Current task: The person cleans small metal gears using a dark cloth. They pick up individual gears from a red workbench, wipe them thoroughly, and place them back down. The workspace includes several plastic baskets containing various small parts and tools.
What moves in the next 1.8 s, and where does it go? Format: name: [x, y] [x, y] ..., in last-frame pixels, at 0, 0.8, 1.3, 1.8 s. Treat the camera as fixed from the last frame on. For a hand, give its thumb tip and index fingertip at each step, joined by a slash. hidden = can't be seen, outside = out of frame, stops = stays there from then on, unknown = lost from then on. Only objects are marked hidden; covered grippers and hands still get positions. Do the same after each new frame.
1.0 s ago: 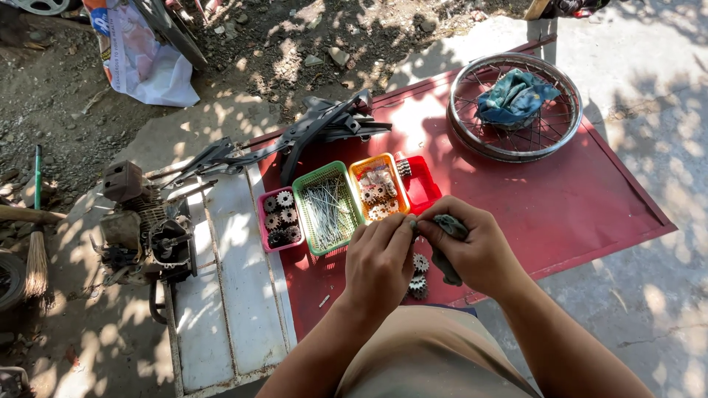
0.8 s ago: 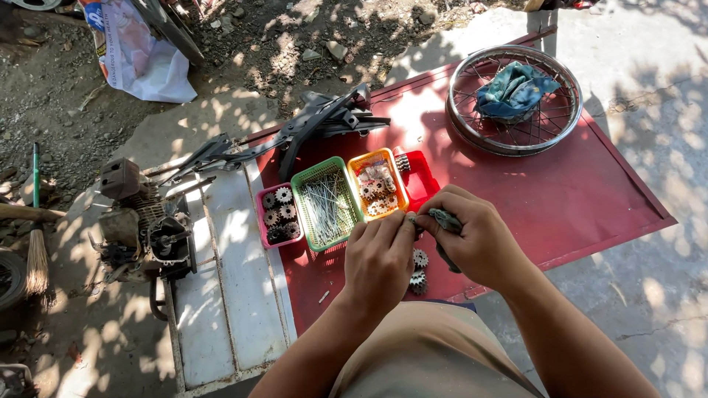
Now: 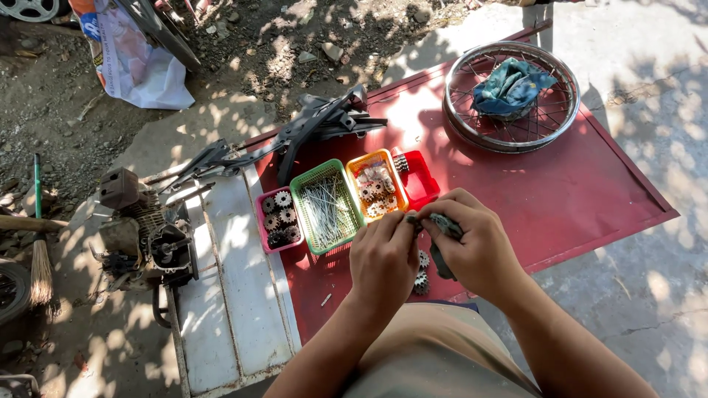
small metal gear: [413, 223] [404, 217] [402, 217] [397, 226]
left hand: [414, 223]/[416, 216] [401, 222]/[402, 209] [400, 222]/[399, 208] [404, 229]/[400, 225]
right hand: [426, 218]/[423, 215] [414, 222]/[410, 211] [415, 220]/[407, 214] [425, 227]/[414, 224]

